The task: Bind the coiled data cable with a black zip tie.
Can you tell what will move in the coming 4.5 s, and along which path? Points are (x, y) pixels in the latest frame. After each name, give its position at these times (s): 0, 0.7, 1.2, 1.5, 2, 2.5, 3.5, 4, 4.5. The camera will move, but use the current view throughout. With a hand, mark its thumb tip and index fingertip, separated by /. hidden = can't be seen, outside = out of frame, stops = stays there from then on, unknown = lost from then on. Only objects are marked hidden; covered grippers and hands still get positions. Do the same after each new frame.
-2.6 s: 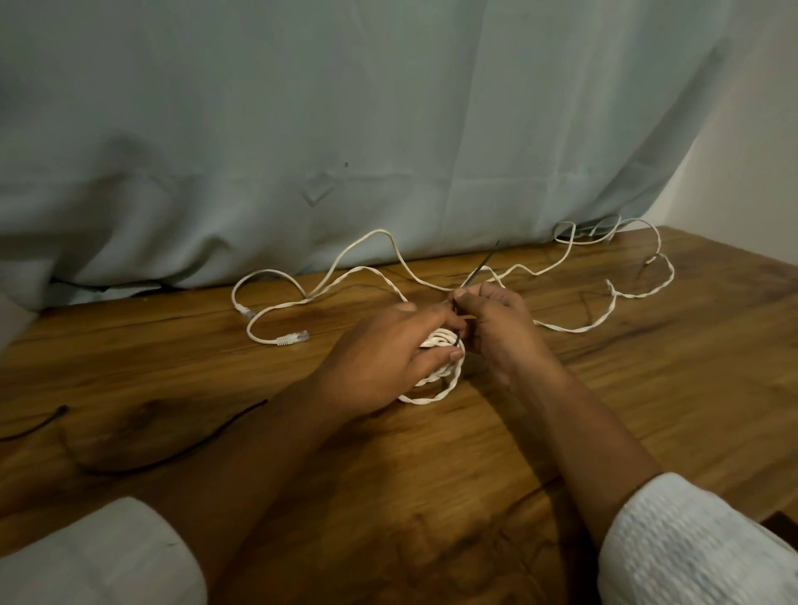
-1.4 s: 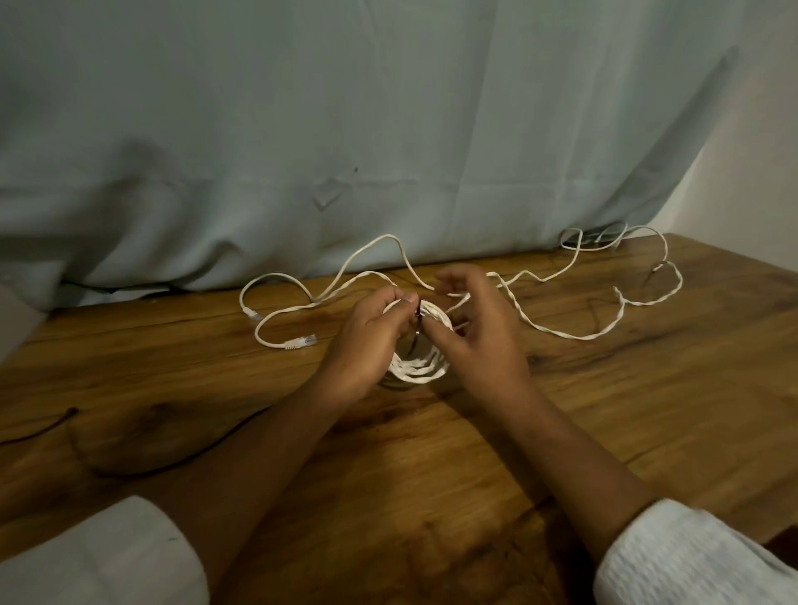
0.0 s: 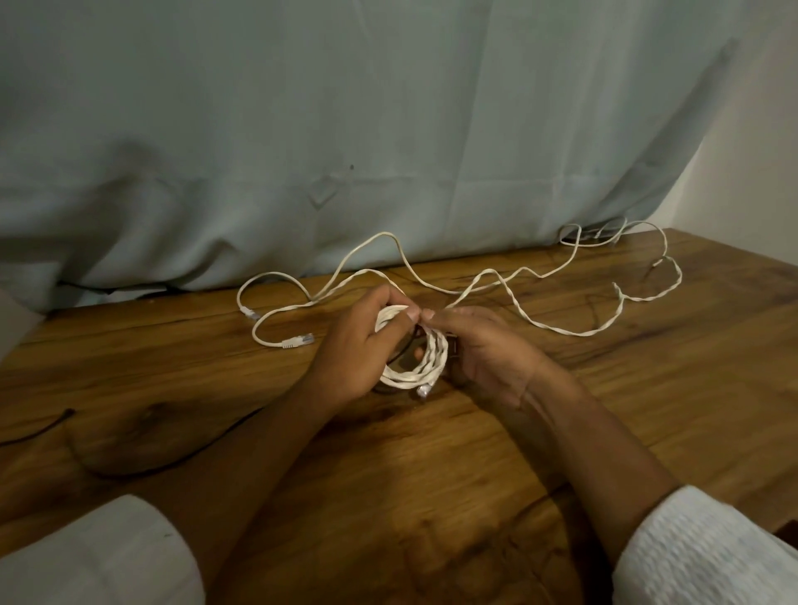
white data cable: (413, 348) (417, 356) (423, 358) (428, 358) (427, 362) (411, 352) (427, 347) (414, 340) (413, 341)
black zip tie: (414, 334) (429, 303) (435, 309) (437, 314) (435, 328) (414, 332) (432, 311) (426, 321) (425, 320)
left hand: (411, 307)/(416, 314) (407, 306)/(416, 323) (432, 329)/(424, 324) (437, 330)/(430, 321) (433, 332)/(438, 319) (412, 309)/(420, 316) (422, 318)/(423, 306) (420, 330)/(426, 308) (412, 321)/(424, 310)
right hand: (417, 318)/(407, 335) (423, 310)/(425, 318) (434, 305)/(426, 329) (432, 308)/(428, 321) (425, 323)/(416, 332) (417, 359)/(409, 348) (441, 296)/(433, 307) (438, 316)/(431, 317) (446, 317)/(437, 311)

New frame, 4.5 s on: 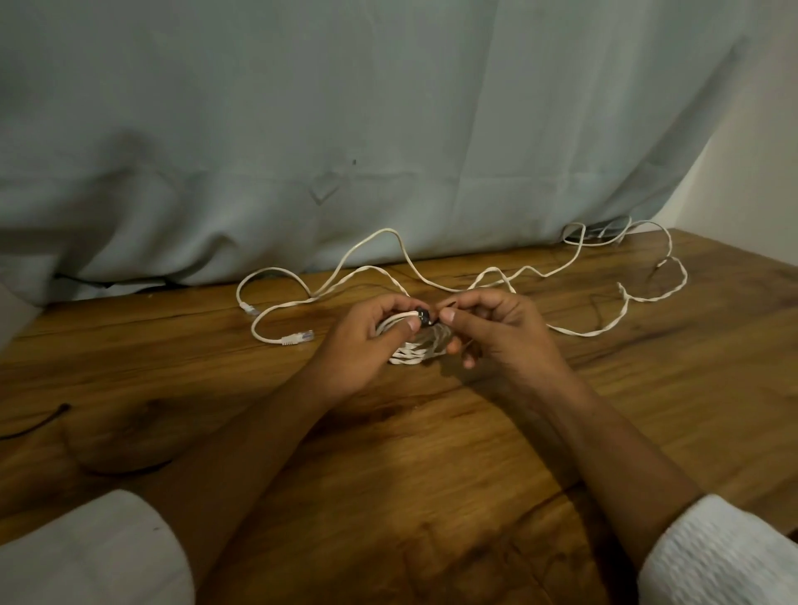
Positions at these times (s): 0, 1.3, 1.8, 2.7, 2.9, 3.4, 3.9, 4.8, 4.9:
right hand: (447, 316)/(439, 309) (450, 323)/(447, 309) (454, 327)/(441, 317) (446, 327)/(442, 321) (445, 325)/(442, 312) (438, 321)/(440, 320) (439, 324)/(434, 318) (434, 325)/(422, 321) (432, 323)/(422, 320)

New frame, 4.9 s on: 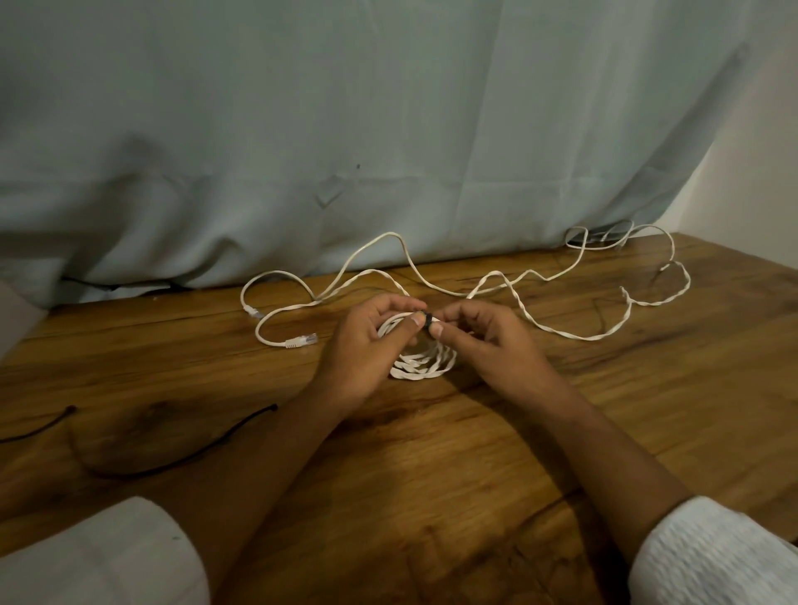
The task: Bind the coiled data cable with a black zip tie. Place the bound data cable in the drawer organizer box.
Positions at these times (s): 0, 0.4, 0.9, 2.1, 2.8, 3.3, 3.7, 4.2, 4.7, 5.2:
white data cable: (419, 347) (420, 348) (420, 353) (417, 358) (409, 363) (518, 374) outside outside outside hidden
black zip tie: (428, 321) (427, 320) (422, 323) (419, 323) (410, 329) (530, 338) outside outside outside outside
left hand: (416, 316)/(422, 305) (419, 313)/(419, 309) (411, 304)/(414, 306) (413, 304)/(413, 308) (403, 306)/(401, 313) (497, 350)/(505, 337) (765, 414)/(772, 414) outside outside outside
right hand: (436, 326)/(426, 323) (434, 328)/(426, 326) (430, 332)/(421, 327) (424, 330)/(418, 332) (416, 337)/(413, 332) (531, 342)/(516, 340) outside outside outside outside

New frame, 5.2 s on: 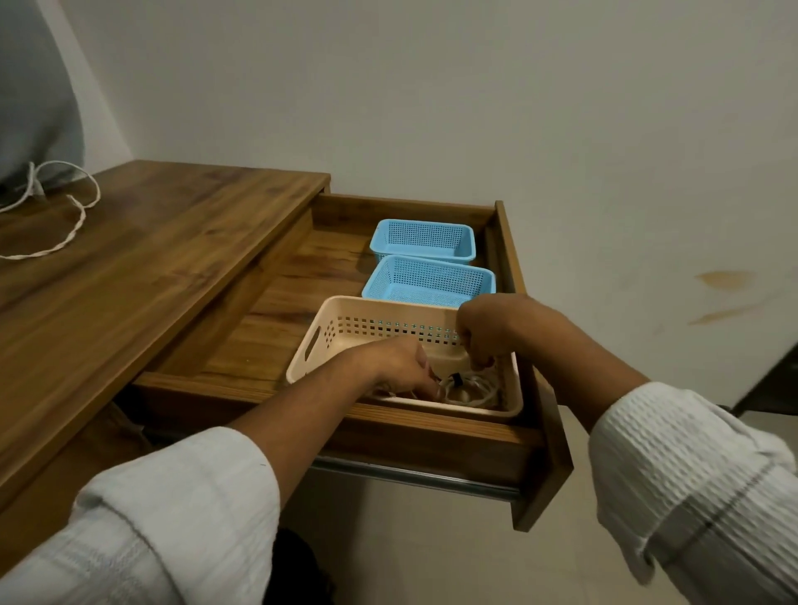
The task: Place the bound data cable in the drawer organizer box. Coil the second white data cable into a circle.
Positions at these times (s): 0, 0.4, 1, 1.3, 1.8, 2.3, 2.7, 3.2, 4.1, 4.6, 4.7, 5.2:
white data cable: (52, 250) (52, 250) (52, 250) (52, 250) (52, 250) outside outside outside outside outside outside outside
left hand: (441, 393)/(430, 398) (394, 332)/(391, 334) outside outside outside outside outside outside outside outside outside unknown
right hand: (475, 363)/(462, 336) (415, 326)/(416, 315) outside outside outside outside outside outside outside outside outside outside

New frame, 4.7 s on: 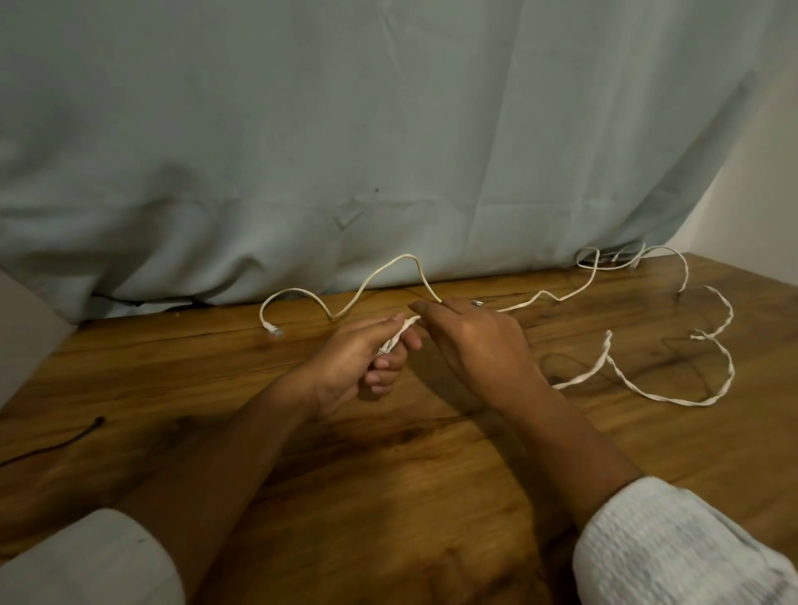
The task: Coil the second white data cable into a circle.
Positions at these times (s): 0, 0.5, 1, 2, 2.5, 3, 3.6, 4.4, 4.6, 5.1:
white data cable: (561, 385) (539, 372) (468, 358) (400, 323) (365, 357) (381, 361) (395, 325) (382, 357) (393, 349) (400, 331)
left hand: (404, 317)/(416, 348) (410, 311)/(408, 331) (355, 291)/(368, 310) (383, 297)/(383, 313) (375, 316)/(383, 338) (399, 335)/(413, 362) (385, 286)/(406, 298) (396, 332)/(408, 355) (408, 321)/(417, 348) (389, 291)/(396, 308)
right hand: (426, 324)/(414, 302) (423, 330)/(415, 307) (359, 399)/(371, 391) (417, 367)/(410, 340) (360, 393)/(364, 377) (411, 335)/(409, 326) (422, 355)/(424, 354) (410, 333)/(404, 329) (427, 322)/(413, 303) (422, 357)/(413, 335)

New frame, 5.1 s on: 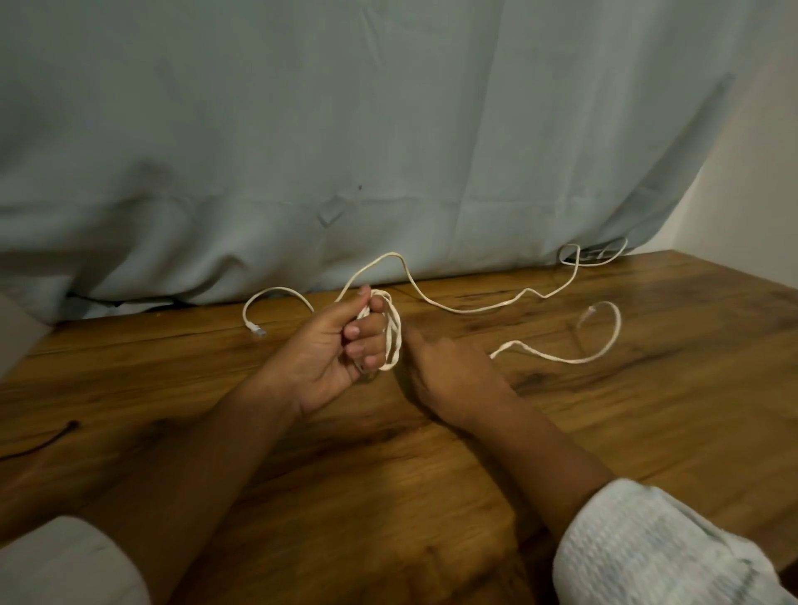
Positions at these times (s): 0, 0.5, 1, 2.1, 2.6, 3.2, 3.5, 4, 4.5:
white data cable: (384, 329) (339, 346) (372, 349) (319, 325) (355, 357) (374, 349) (365, 343) (365, 339) (376, 346)
left hand: (370, 288)/(377, 305) (347, 301)/(357, 323) (383, 323)/(388, 357) (312, 271)/(329, 295) (374, 315)/(378, 353) (369, 295)/(368, 335) (360, 287)/(351, 329) (360, 285)/(348, 323) (382, 298)/(374, 347)
right hand: (405, 355)/(397, 332) (346, 396)/(350, 382) (409, 324)/(398, 306) (338, 407)/(343, 400) (379, 343)/(376, 338) (403, 319)/(383, 303) (396, 329)/(370, 313) (379, 338)/(359, 334) (390, 332)/(384, 347)

